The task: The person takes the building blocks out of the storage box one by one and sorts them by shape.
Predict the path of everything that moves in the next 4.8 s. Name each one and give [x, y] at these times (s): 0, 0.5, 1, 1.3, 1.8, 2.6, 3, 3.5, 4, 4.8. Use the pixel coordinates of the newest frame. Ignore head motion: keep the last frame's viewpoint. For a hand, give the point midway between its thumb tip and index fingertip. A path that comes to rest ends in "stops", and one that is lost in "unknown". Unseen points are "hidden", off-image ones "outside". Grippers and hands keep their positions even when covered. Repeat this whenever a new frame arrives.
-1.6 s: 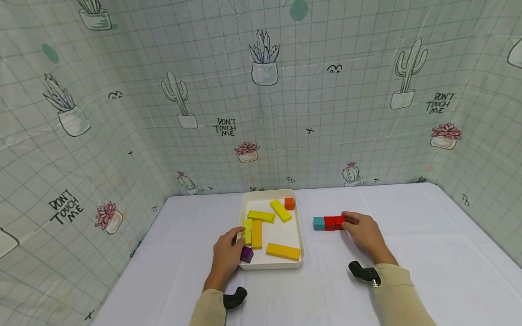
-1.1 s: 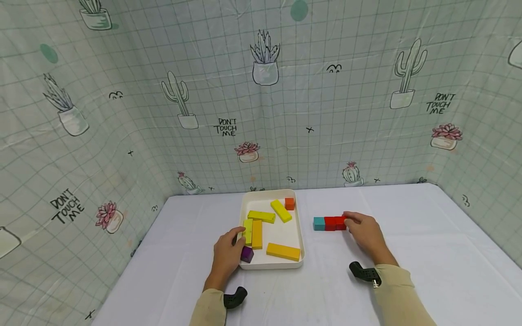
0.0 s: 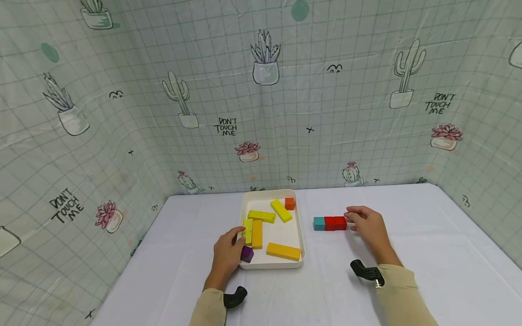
right hand: [349, 209] [341, 207] [328, 208] [317, 212] [292, 216] [264, 230] [257, 239] [253, 245] [251, 249] [248, 252]

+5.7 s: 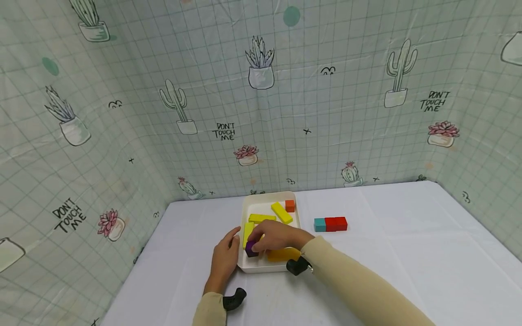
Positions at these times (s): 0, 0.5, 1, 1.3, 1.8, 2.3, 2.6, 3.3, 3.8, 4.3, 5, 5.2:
purple cube block: [251, 248] [256, 239] [261, 237] [271, 232] [290, 223] [307, 216] [313, 214] [340, 210] [349, 214] [354, 217] [353, 221] [352, 221]
right hand: [254, 246] [258, 236] [263, 231] [273, 228] [294, 218] [310, 210] [315, 209] [343, 204] [354, 207] [357, 211] [355, 215] [355, 215]

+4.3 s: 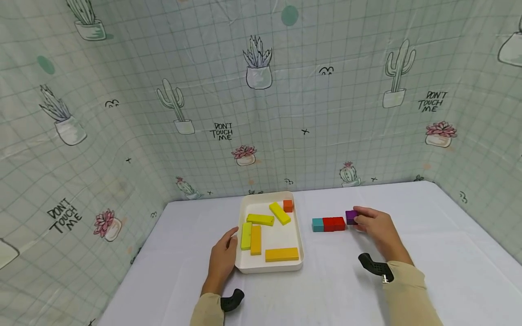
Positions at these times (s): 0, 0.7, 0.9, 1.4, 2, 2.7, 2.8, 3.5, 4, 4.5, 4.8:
right hand: [355, 211] [353, 215] [352, 216] [353, 216] [354, 216] [355, 214] [356, 214] [353, 201] [319, 196] [298, 193] [291, 195]

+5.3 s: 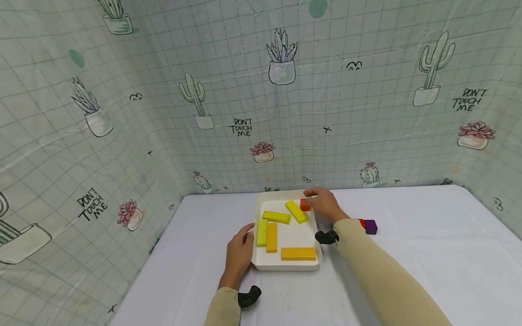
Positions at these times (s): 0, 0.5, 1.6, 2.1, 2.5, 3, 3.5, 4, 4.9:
orange cube block: [305, 205] [305, 204] [304, 207] [297, 202] [303, 208] [308, 209] [312, 212] [316, 221] [331, 228]
right hand: [306, 196] [306, 199] [304, 201] [298, 197] [306, 203] [311, 204] [315, 207] [317, 216] [333, 223]

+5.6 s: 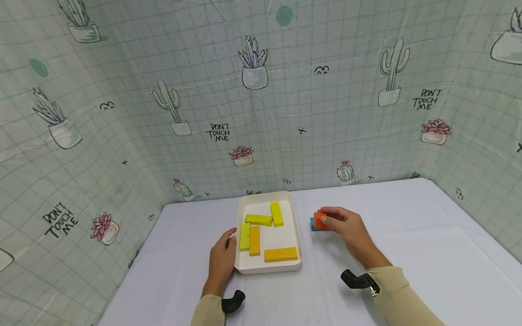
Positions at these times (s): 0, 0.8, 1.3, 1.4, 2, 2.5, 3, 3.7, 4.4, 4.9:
orange cube block: [320, 220] [331, 213] [340, 208] [342, 208] [356, 205] [362, 211] [360, 218] stops
right hand: [322, 212] [335, 206] [344, 201] [346, 200] [358, 197] [365, 203] [361, 210] [360, 214] stops

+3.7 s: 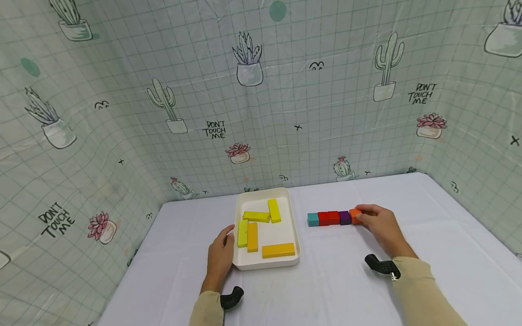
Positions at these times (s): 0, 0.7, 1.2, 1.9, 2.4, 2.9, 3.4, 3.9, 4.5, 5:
right hand: [357, 209] [356, 210] [357, 211] [352, 213] [351, 212] [351, 211] [351, 211] [356, 210] [367, 201] [350, 199]

